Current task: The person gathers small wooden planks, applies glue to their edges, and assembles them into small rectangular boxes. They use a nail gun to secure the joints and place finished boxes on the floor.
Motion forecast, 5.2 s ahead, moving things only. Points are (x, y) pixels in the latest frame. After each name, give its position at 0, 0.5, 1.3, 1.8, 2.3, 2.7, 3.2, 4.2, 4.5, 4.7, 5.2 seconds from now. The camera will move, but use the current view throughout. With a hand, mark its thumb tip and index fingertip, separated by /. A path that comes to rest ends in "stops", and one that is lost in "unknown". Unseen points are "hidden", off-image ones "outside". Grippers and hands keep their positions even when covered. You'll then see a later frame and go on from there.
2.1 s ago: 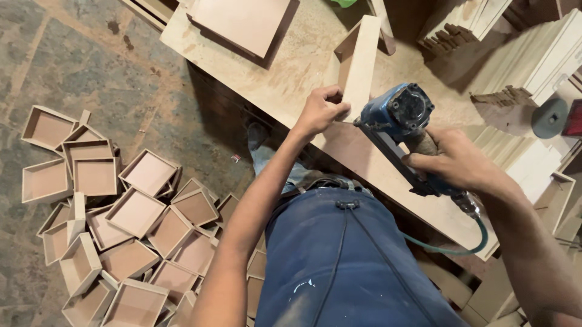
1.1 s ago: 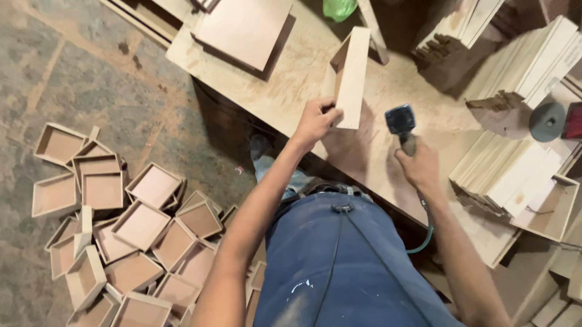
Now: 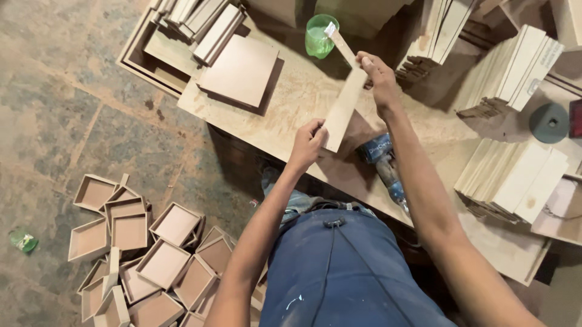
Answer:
small open wooden box: (346, 107) (342, 128) (321, 126) (318, 127) (314, 128) (318, 127) (317, 125) (331, 146) (331, 144) (327, 138) (318, 122)
blue pneumatic nail gun: (386, 165) (386, 165) (386, 165) (386, 165) (386, 165) (386, 165) (386, 165) (386, 165) (386, 165) (386, 165) (400, 162)
left hand: (325, 129)/(330, 126) (321, 113)/(322, 116) (286, 104)/(284, 99) (290, 95)/(284, 98) (325, 171)/(319, 157) (336, 173)/(334, 166) (336, 172)/(335, 165) (324, 165)/(336, 157) (337, 173)/(339, 160) (341, 171)/(339, 162) (334, 172)/(336, 164)
right hand: (367, 63)/(358, 59) (384, 117)/(377, 97) (349, 156)/(357, 141) (344, 165)/(346, 153) (342, 169)/(342, 159) (346, 171)/(345, 161) (349, 169)/(347, 160) (341, 169)/(355, 163) (343, 173)/(355, 164) (360, 173)/(370, 157) (383, 175)/(405, 152)

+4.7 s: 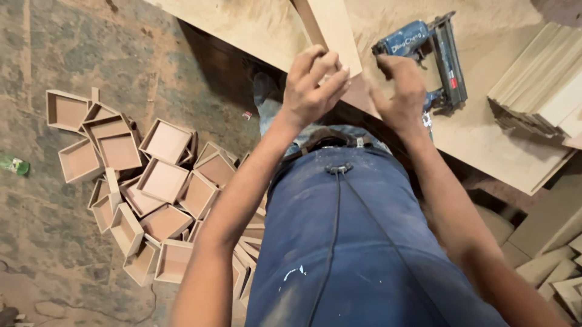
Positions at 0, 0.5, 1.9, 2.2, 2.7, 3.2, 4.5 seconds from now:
small open wooden box: (331, 33) (319, 8) (321, 11) (319, 9) stops
blue pneumatic nail gun: (424, 64) (418, 62) (411, 90) (411, 91) (411, 93) (419, 90) (416, 49)
left hand: (347, 80)/(345, 68) (338, 80)/(341, 70) (326, 66)/(338, 58) (325, 66)/(338, 58) (328, 67)/(339, 60) (329, 67)/(341, 58) (357, 28)/outside
right hand: (370, 80)/(385, 58) (393, 79)/(425, 47) (410, 118)/(422, 121) (413, 118)/(425, 116) (412, 123)/(426, 123) (416, 123)/(428, 115) (390, 64)/(421, 28)

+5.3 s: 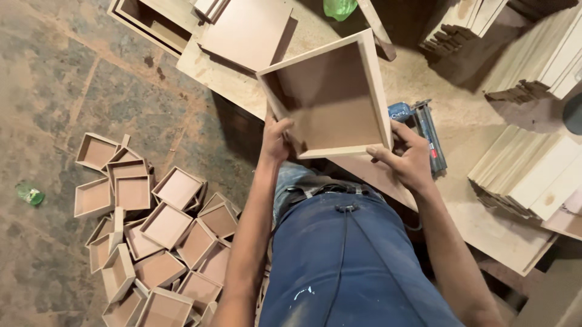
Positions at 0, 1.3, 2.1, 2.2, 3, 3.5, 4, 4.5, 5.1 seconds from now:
blue pneumatic nail gun: (416, 134) (416, 134) (416, 134) (416, 134) (416, 134) (413, 129) (388, 173) (387, 175) (394, 179)
left hand: (291, 123)/(283, 89) (342, 151)/(343, 137) (342, 148)/(344, 135) (340, 149)/(345, 135) (326, 142)/(342, 134) (329, 138)/(343, 131) (336, 142)/(350, 134) (340, 142)/(354, 135) (341, 141)/(355, 135)
right hand: (371, 150)/(378, 120) (350, 151)/(353, 135) (354, 147)/(356, 142) (355, 145)/(357, 141) (380, 144)/(399, 122) (411, 148)/(419, 144) (402, 211)/(407, 207) (399, 212)/(407, 210) (402, 216)/(409, 209)

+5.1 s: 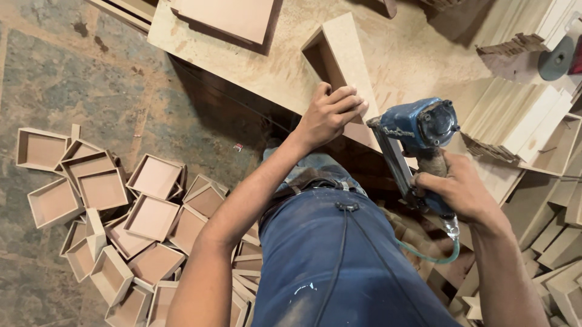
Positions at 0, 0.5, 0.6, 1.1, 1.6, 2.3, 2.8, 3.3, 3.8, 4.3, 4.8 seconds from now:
small open wooden box: (340, 66) (339, 66) (339, 66) (338, 65) (336, 67) (286, 63) (288, 49) (329, 36) (329, 36) (337, 32) (340, 31)
blue pneumatic nail gun: (418, 148) (420, 148) (420, 149) (434, 136) (406, 103) (414, 106) stops
left hand: (348, 112)/(364, 104) (349, 113)/(363, 105) (348, 112)/(364, 104) (350, 111)/(362, 104) (363, 81)/(327, 35) (316, 55)/(317, 12) (306, 66)/(332, 38) (319, 69)/(351, 49) (318, 97)/(330, 77) (332, 87)/(339, 74) (334, 85)/(340, 73)
right hand: (418, 179)/(422, 171) (420, 177)/(429, 173) (419, 179)/(424, 175) (422, 159)/(428, 146) (382, 119)/(408, 92) (373, 68)/(378, 41) (346, 58)/(338, 37) (345, 90)/(349, 77) (345, 90)/(347, 81) (354, 86)/(357, 80) (370, 98)/(387, 77)

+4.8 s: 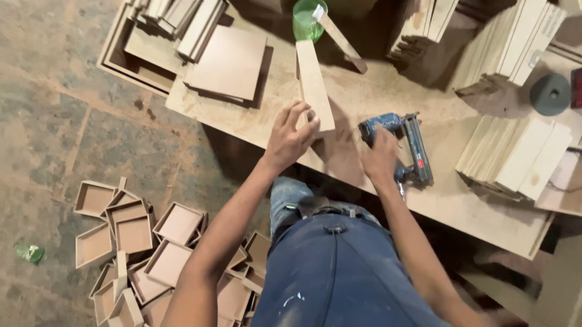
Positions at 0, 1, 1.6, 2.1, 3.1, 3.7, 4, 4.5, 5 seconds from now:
small open wooden box: (314, 86) (320, 93) (323, 93) (323, 94) (321, 93) (320, 93) (320, 86) (301, 110) (333, 110)
blue pneumatic nail gun: (398, 147) (376, 163) (375, 162) (376, 161) (381, 160) (398, 158) (398, 146) (405, 141) (405, 141)
left hand: (315, 131)/(317, 119) (313, 134)/(326, 123) (322, 134)/(331, 125) (322, 135)/(332, 126) (318, 131)/(329, 126) (318, 133)/(326, 124) (346, 114)/(313, 75) (274, 130)/(266, 115) (253, 142)/(268, 132)
right hand: (364, 143)/(378, 124) (375, 190)/(381, 184) (375, 191)/(383, 182) (375, 192)/(386, 185) (381, 192)/(391, 181) (390, 184)/(404, 172) (386, 157)/(406, 139) (353, 149)/(357, 147) (374, 134)/(372, 111)

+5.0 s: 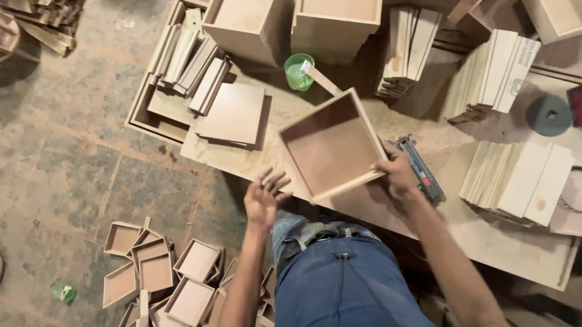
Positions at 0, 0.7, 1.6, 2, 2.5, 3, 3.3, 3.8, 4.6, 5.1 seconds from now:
small open wooden box: (333, 145) (332, 153) (314, 177) (276, 188) (239, 231) (278, 265) (279, 315) outside outside hidden
left hand: (259, 181)/(272, 170) (292, 167)/(289, 137) (284, 195)/(267, 169) (240, 210)/(215, 193) (208, 260)/(184, 253) (277, 290)/(278, 289) outside outside (283, 287)/(289, 282) (267, 278)/(274, 280)
right hand: (373, 166)/(370, 143) (376, 118)/(355, 110) (342, 138)/(335, 119) (306, 171)/(292, 146) (238, 209)/(228, 194) (290, 218)/(291, 215) (333, 232)/(335, 232) (288, 238)/(291, 235) (299, 201)/(305, 198) (382, 230)/(389, 235)

